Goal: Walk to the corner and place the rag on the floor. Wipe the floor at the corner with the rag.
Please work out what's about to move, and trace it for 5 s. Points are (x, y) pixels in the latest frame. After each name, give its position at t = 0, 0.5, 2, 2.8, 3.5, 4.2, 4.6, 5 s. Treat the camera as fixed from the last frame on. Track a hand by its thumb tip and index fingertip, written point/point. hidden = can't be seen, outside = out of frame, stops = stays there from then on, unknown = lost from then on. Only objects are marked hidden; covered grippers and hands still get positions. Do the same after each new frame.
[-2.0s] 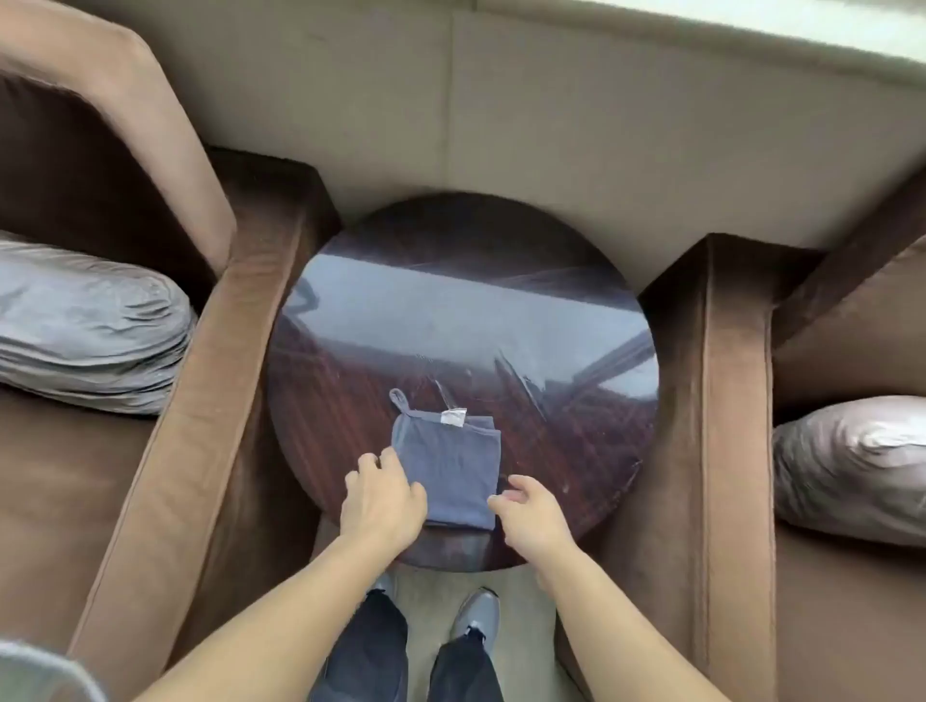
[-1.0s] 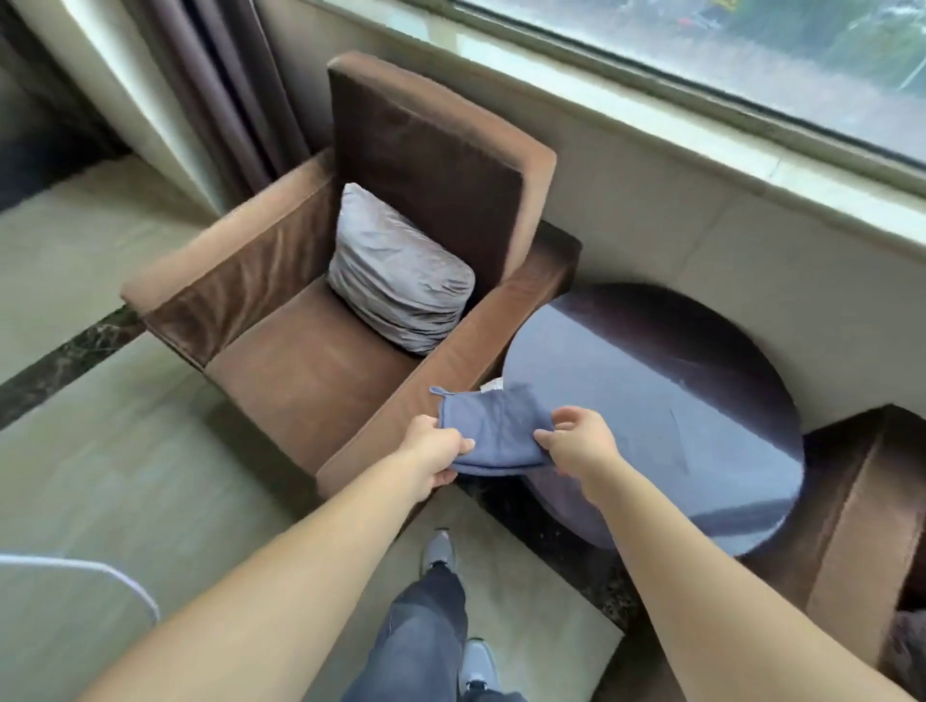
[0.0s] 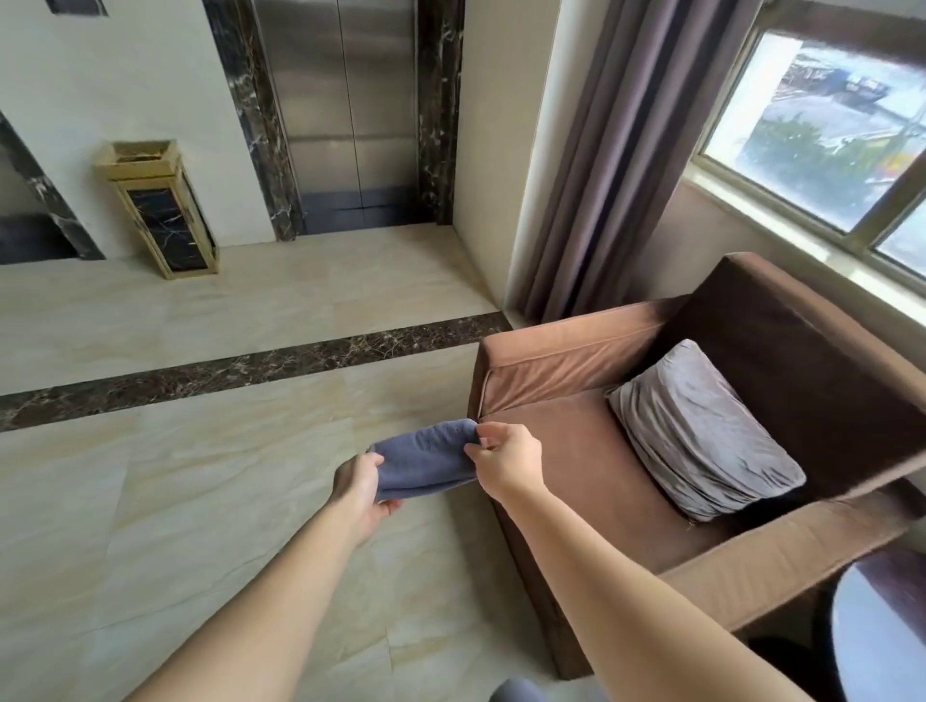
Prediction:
blue-gray rag with loop and tag: (425, 457) (418, 326) (469, 207) (475, 293) (473, 288) (487, 312) (473, 283) (462, 262)
left hand: (382, 460)/(386, 455) (389, 322)/(397, 314) (458, 207)/(459, 202) (464, 297)/(465, 294) (452, 300)/(447, 295) (452, 299)/(447, 294) (452, 287)/(449, 284) (439, 269)/(440, 270)
right hand: (473, 450)/(480, 460) (444, 320)/(452, 314) (481, 210)/(478, 208) (482, 297)/(487, 292) (467, 292)/(469, 286) (480, 319)/(481, 310) (466, 288)/(468, 280) (454, 266)/(456, 259)

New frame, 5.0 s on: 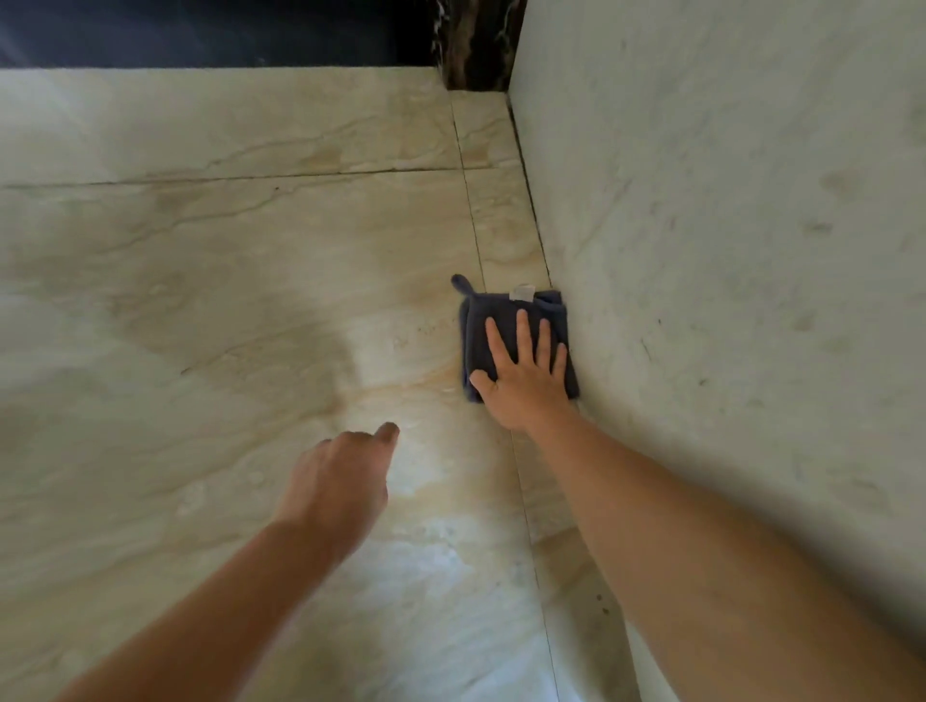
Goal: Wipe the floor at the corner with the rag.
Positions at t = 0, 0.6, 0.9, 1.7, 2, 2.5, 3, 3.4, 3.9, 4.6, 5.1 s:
blue-gray rag with loop and tag: (518, 346) (520, 347) (516, 342) (490, 206) (513, 329) (481, 163) (500, 292) (425, 146) (366, 55) (400, 94) (385, 58)
left hand: (369, 465)/(379, 457) (398, 254)/(385, 260) (353, 222)/(363, 227) (403, 221)/(382, 197) (403, 221)/(384, 197) (401, 226)/(382, 200) (401, 224)/(381, 198) (401, 227)/(382, 206) (401, 218)/(382, 195) (343, 126)/(327, 119) (337, 98)/(305, 107)
right hand: (474, 369)/(492, 320) (494, 369)/(495, 329) (488, 351)/(506, 322) (460, 233)/(475, 198) (453, 300)/(499, 320) (444, 185)/(455, 149) (448, 318)/(471, 281) (397, 185)/(396, 149) (349, 86)/(342, 56) (377, 122)/(373, 88) (360, 81)/(361, 49)

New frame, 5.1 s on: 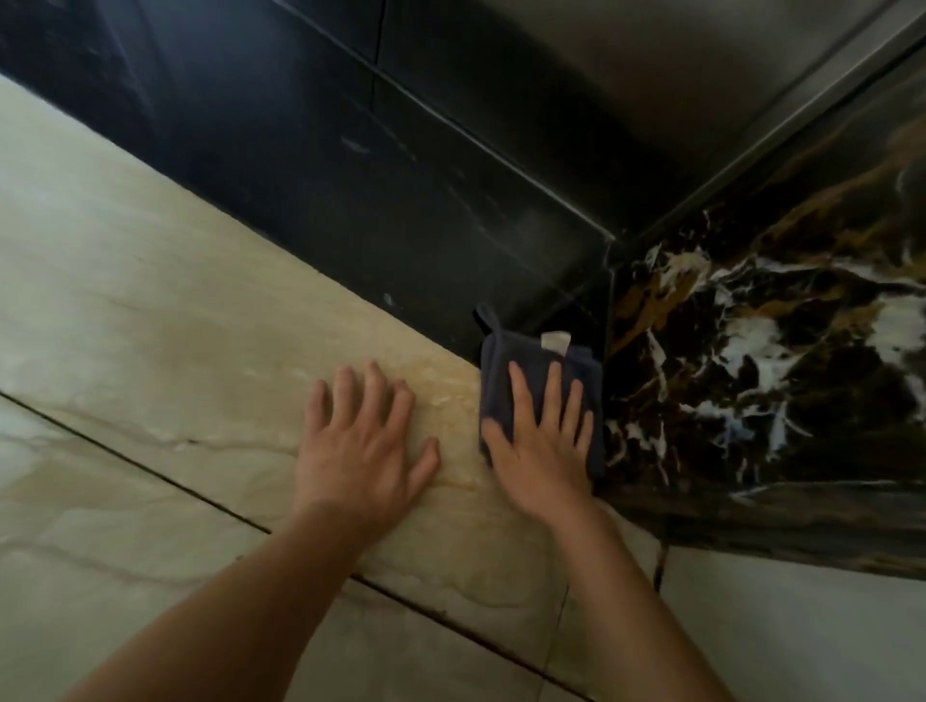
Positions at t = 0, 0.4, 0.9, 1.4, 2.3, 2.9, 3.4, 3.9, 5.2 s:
blue-gray rag with loop and tag: (543, 408) (571, 283) (549, 397) (532, 539) outside outside outside outside (588, 602)
left hand: (440, 439)/(396, 385) (439, 438)/(400, 384) (435, 444)/(391, 400) (432, 461)/(401, 380) outside outside outside outside outside
right hand: (490, 415)/(520, 363) (521, 283)/(547, 255) (497, 406)/(527, 355) (464, 551)/(504, 486) outside outside outside/(538, 672) outside (538, 600)/(564, 562)

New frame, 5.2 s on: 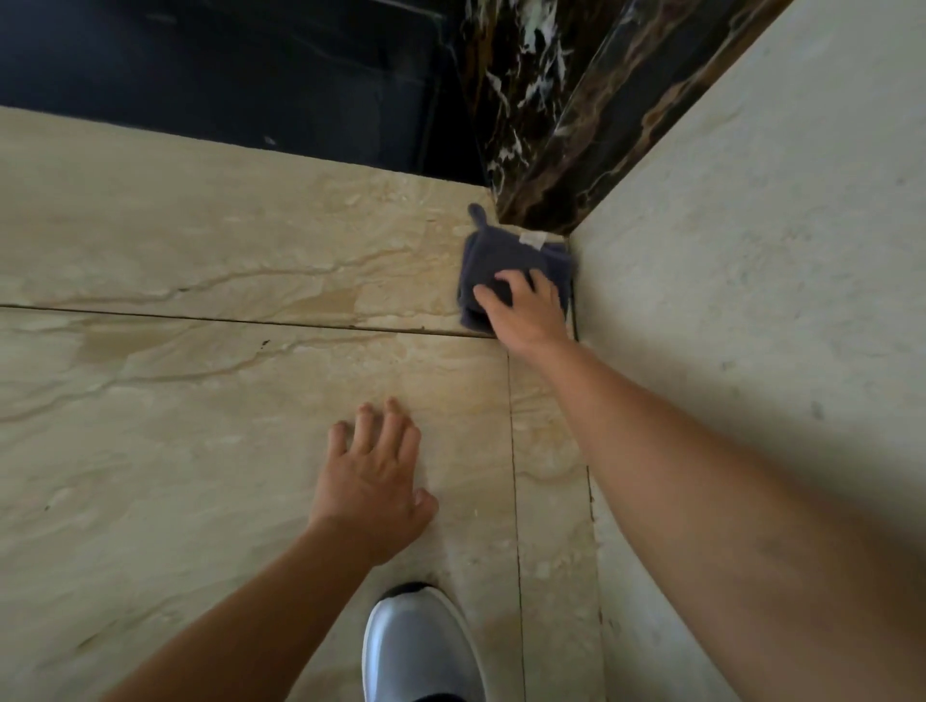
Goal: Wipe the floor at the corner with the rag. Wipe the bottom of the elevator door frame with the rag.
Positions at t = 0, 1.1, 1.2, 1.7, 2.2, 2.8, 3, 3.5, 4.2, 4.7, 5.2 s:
blue-gray rag with loop and tag: (514, 278) outside hidden hidden hidden outside outside outside outside outside outside
right hand: (476, 285)/(493, 270) outside unknown

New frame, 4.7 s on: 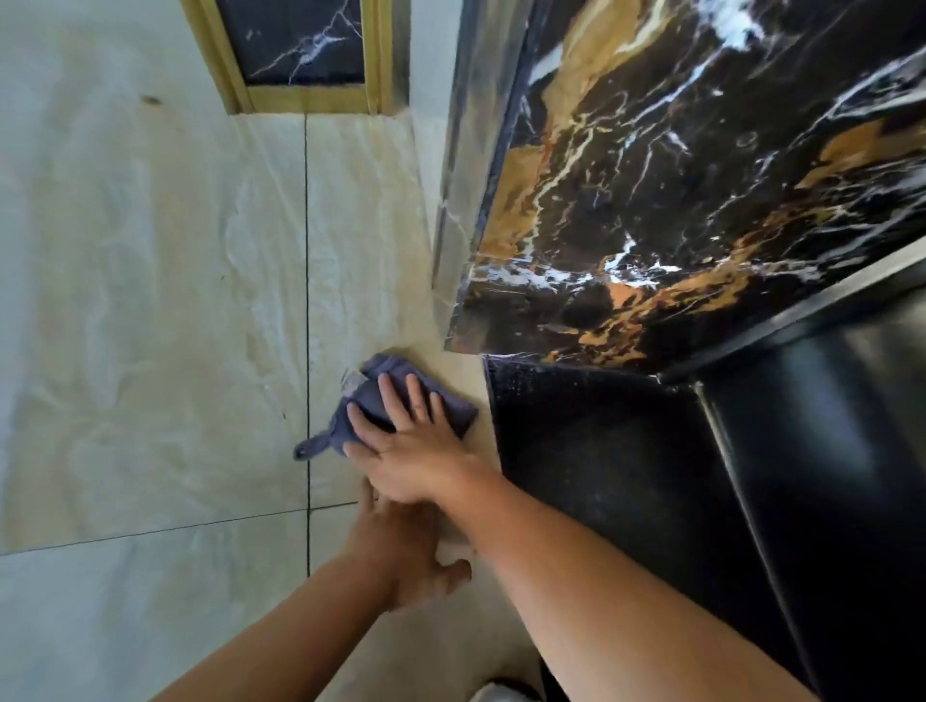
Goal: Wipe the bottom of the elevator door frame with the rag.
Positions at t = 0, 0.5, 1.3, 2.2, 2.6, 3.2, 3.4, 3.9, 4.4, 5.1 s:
blue-gray rag with loop and tag: (401, 410) (367, 322) (355, 309) (355, 260) (452, 397) (581, 415) (426, 411) (612, 424) (520, 405) (440, 432)
left hand: (468, 557)/(457, 469) (376, 451)/(338, 413) (365, 435)/(329, 382) (347, 429)/(332, 419) (358, 439)/(331, 419) (383, 440)/(334, 427) (381, 442)/(334, 423) (384, 439)/(334, 422) (382, 438)/(332, 416) (379, 442)/(335, 414)
right hand: (353, 439)/(352, 396) (341, 342)/(344, 300) (324, 328)/(327, 286) (320, 272)/(329, 240) (429, 425)/(424, 382) (542, 404)/(571, 377) (393, 436)/(397, 391) (570, 408)/(597, 388) (507, 428)/(506, 386) (396, 471)/(417, 416)

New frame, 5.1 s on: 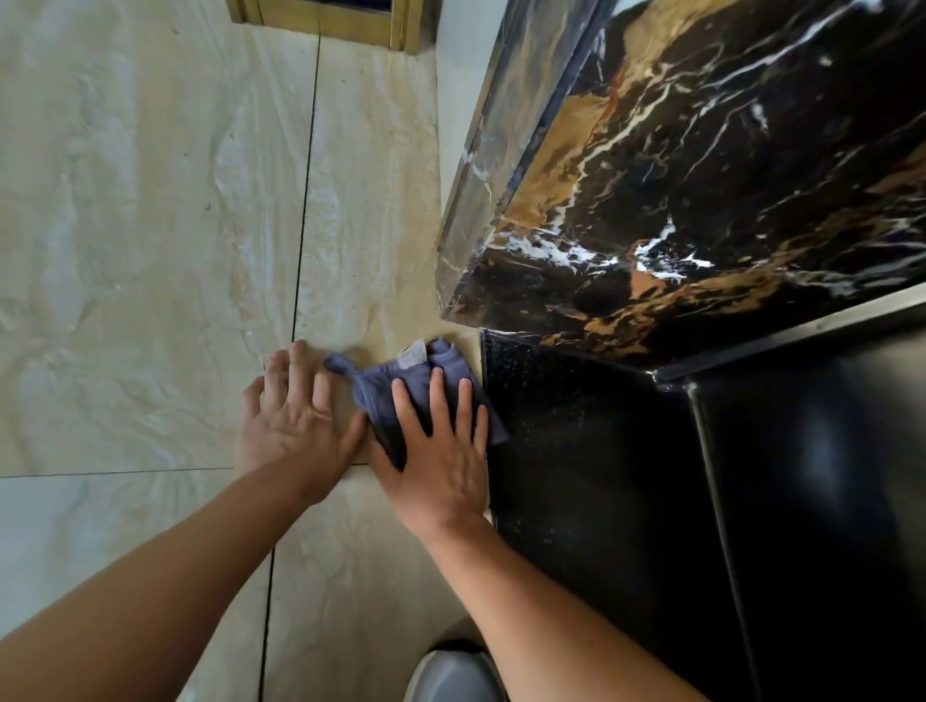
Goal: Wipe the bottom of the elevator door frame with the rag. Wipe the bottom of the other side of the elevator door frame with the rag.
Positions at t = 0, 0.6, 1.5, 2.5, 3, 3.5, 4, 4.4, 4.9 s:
blue-gray rag with loop and tag: (427, 402) (391, 579) hidden hidden hidden hidden outside outside outside
left hand: (362, 406)/(317, 371) (283, 606)/(273, 556) unknown
right hand: (377, 437)/(404, 384) (371, 540)/(357, 564) unknown

